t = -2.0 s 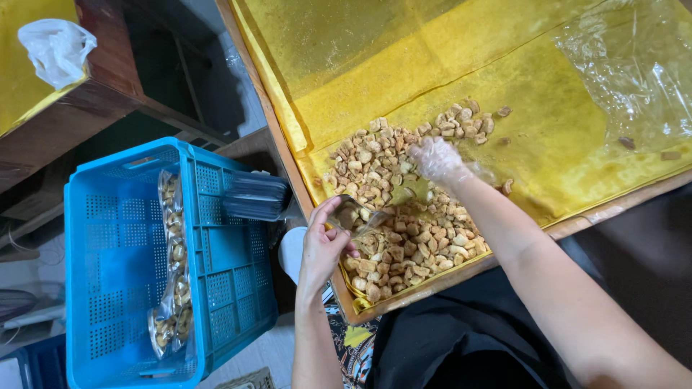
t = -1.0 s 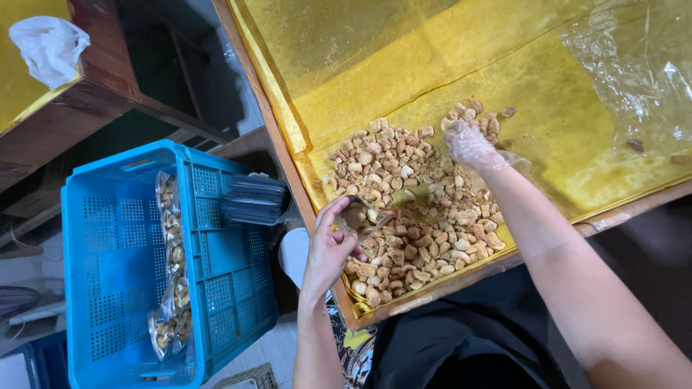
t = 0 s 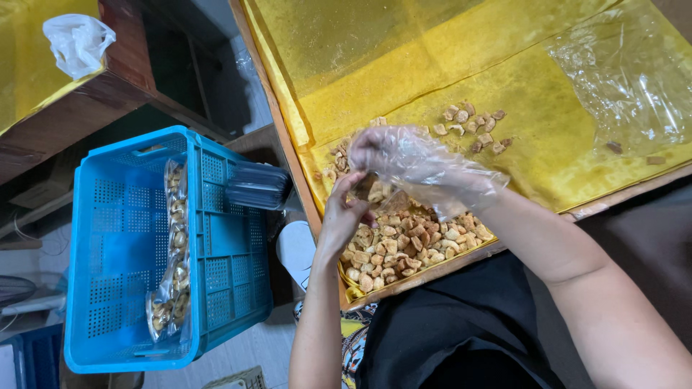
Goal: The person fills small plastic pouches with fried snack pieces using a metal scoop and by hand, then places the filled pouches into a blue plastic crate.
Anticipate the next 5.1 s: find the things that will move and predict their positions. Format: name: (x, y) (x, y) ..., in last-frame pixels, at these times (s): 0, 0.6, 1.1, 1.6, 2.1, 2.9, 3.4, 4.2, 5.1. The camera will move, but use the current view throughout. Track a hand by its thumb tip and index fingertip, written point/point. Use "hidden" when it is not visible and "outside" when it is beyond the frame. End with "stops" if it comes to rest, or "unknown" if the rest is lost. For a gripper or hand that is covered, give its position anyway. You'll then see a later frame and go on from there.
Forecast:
clear and silver stand-up pouch: (376, 192) (372, 199) (340, 199) (240, 253) (269, 252) (260, 262) (260, 262) (260, 262) (231, 249)
left hand: (365, 207)/(362, 173) (361, 211)/(368, 178) (327, 211)/(327, 181) (221, 268)/(207, 237) (260, 256)/(247, 243) (262, 316)/(261, 310) (373, 289)/(366, 266) (242, 271)/(218, 253) (195, 238)/(190, 245)
right hand: (351, 163)/(351, 165) (396, 205)/(368, 188) (423, 169)/(395, 164) (415, 173)/(411, 176) (406, 196)/(406, 186) (392, 192)/(390, 173) (284, 250)/(258, 239) (388, 212)/(376, 203) (361, 242)/(356, 231)

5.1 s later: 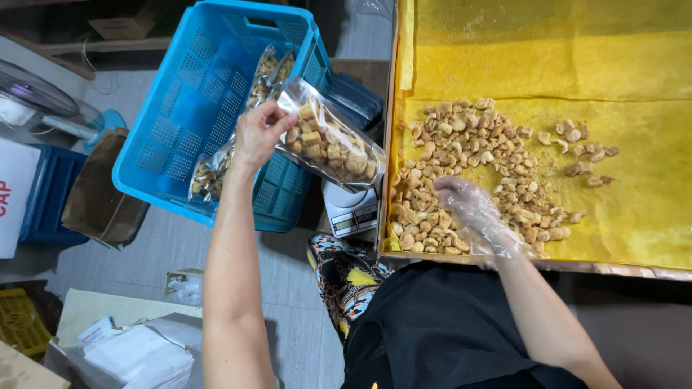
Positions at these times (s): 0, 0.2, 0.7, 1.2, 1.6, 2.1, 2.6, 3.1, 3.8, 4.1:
clear and silver stand-up pouch: (330, 140) (331, 124) (408, 259) (421, 275) (416, 282) (416, 274) (362, 243) (149, 87) (213, 150) (218, 151)
left hand: (296, 118)/(286, 124) (286, 100)/(277, 106) (393, 201)/(380, 194) (403, 215)/(395, 201) (419, 210)/(413, 201) (365, 223)/(358, 220) (339, 212)/(356, 200) (132, 99)/(134, 62) (205, 153)/(208, 137) (213, 150)/(209, 140)
right hand: (435, 195)/(431, 184) (412, 178)/(398, 176) (418, 207)/(414, 196) (432, 207)/(433, 209) (423, 215)/(418, 208) (431, 208)/(423, 199) (359, 186)/(354, 174) (168, 66)/(141, 52) (223, 135)/(206, 130) (225, 120)/(204, 114)

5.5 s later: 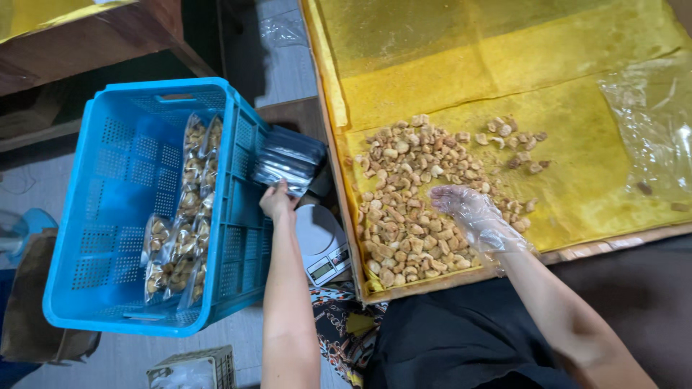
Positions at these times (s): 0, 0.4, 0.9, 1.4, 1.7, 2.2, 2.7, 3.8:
clear and silver stand-up pouch: (283, 173) (276, 181) (415, 182) (409, 160) (393, 170) (402, 183) (420, 164) (427, 193)
left hand: (286, 180)/(287, 178) (278, 192)/(267, 184) (426, 206)/(423, 206) (425, 198)/(425, 193) (422, 202)/(427, 195) (415, 210)/(430, 188) (402, 209)/(388, 177) (369, 195)/(365, 183)
right hand: (442, 203)/(434, 194) (463, 194)/(456, 185) (430, 201)/(425, 202) (432, 196)/(419, 206) (427, 199)/(424, 201) (441, 192)/(436, 199) (424, 191)/(427, 188) (482, 194)/(473, 181)

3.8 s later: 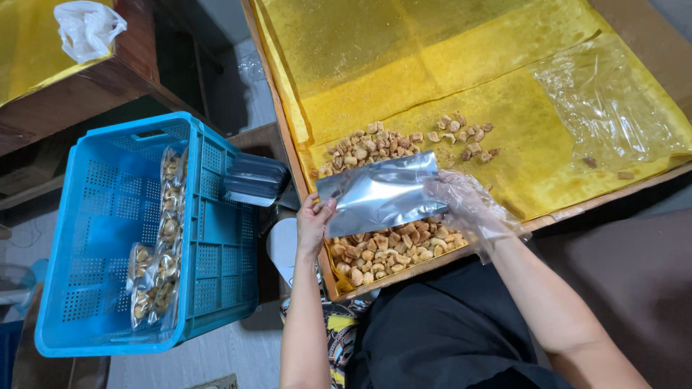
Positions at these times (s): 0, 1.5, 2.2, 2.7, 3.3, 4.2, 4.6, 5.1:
clear and silver stand-up pouch: (381, 194) (388, 189) (352, 161) (322, 164) (324, 178) (334, 186) (327, 189) (372, 185)
handful of fried snack pieces: hidden hidden hidden hidden hidden hidden (383, 207) (406, 147)
left hand: (332, 204)/(328, 193) (329, 199)/(334, 199) (350, 188)/(359, 179) (301, 180)/(308, 147) (303, 193)/(308, 164) (311, 203)/(316, 171) (312, 209)/(313, 170) (367, 198)/(358, 161)
right hand: (421, 188)/(417, 177) (434, 183)/(426, 179) (360, 174)/(354, 181) (317, 206)/(319, 201) (377, 252)/(365, 244) (387, 220)/(372, 190) (402, 234)/(376, 213) (405, 136)/(400, 121)

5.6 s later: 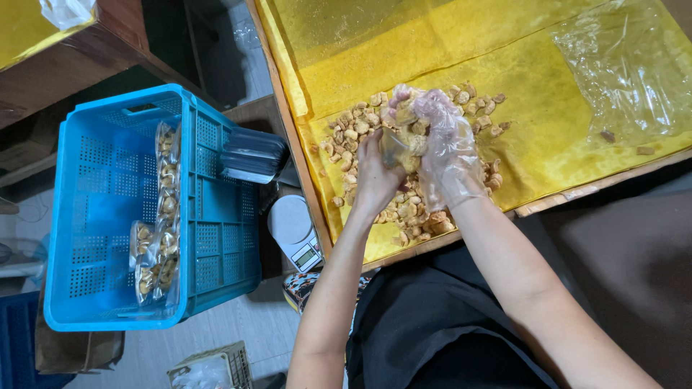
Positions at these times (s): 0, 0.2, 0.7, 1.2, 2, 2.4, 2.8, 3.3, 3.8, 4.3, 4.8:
clear and silver stand-up pouch: (398, 150) (402, 152) (388, 150) (351, 178) (347, 178) (368, 167) (386, 151) (370, 168) (360, 173) (356, 172) (373, 156)
handful of fried snack pieces: hidden hidden hidden hidden (399, 198) (430, 135) (393, 133) hidden hidden hidden hidden
handful of fried snack pieces: hidden hidden hidden hidden hidden hidden hidden hidden (402, 198) (420, 151) (381, 148)
left hand: (403, 170)/(378, 132) (410, 172)/(384, 133) (396, 170)/(380, 137) (342, 192)/(335, 154) (334, 192)/(326, 157) (362, 184)/(351, 143) (392, 171)/(375, 134) (356, 180)/(349, 144) (346, 183)/(334, 148) (344, 185)/(333, 149) (376, 178)/(371, 142)
right hand: (420, 94)/(412, 89) (414, 92)/(423, 86) (390, 99)/(394, 87) (432, 170)/(441, 168) (402, 208)/(398, 193) (433, 113)/(426, 120) (394, 104)/(398, 91) (466, 131)/(478, 118) (421, 217)/(416, 186) (434, 119)/(406, 130) (385, 104)/(377, 112)

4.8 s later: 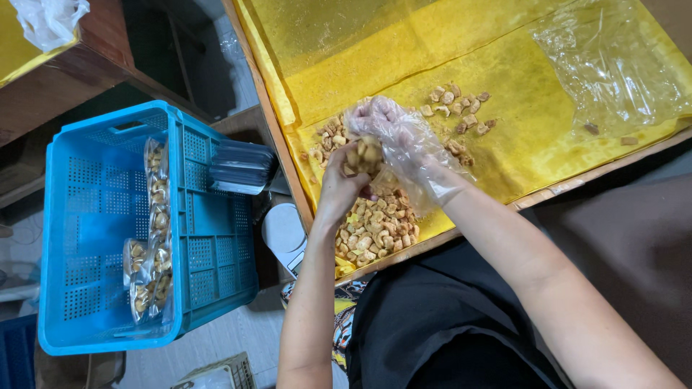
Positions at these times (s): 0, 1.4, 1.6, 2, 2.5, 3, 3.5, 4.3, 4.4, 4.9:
clear and silver stand-up pouch: (362, 159) (340, 190) (343, 193) (347, 188) (369, 180) (343, 188) (338, 191) (338, 186) (341, 182) (346, 183)
handful of fried snack pieces: hidden hidden (396, 177) (411, 152) hidden hidden hidden hidden hidden hidden
left hand: (366, 180)/(359, 145) (328, 206)/(326, 172) (329, 207)/(328, 173) (334, 202)/(332, 168) (353, 187)/(353, 155) (327, 199)/(322, 166) (321, 204)/(315, 169) (326, 202)/(317, 167) (330, 198)/(324, 162) (331, 196)/(327, 161)
right hand: (368, 107)/(362, 115) (408, 187)/(383, 165) (407, 185)/(395, 173) (419, 129)/(407, 142) (369, 117)/(356, 123) (430, 195)/(431, 191) (409, 180)/(407, 171) (365, 163)/(363, 159) (354, 156)/(347, 142) (383, 146)/(385, 150)

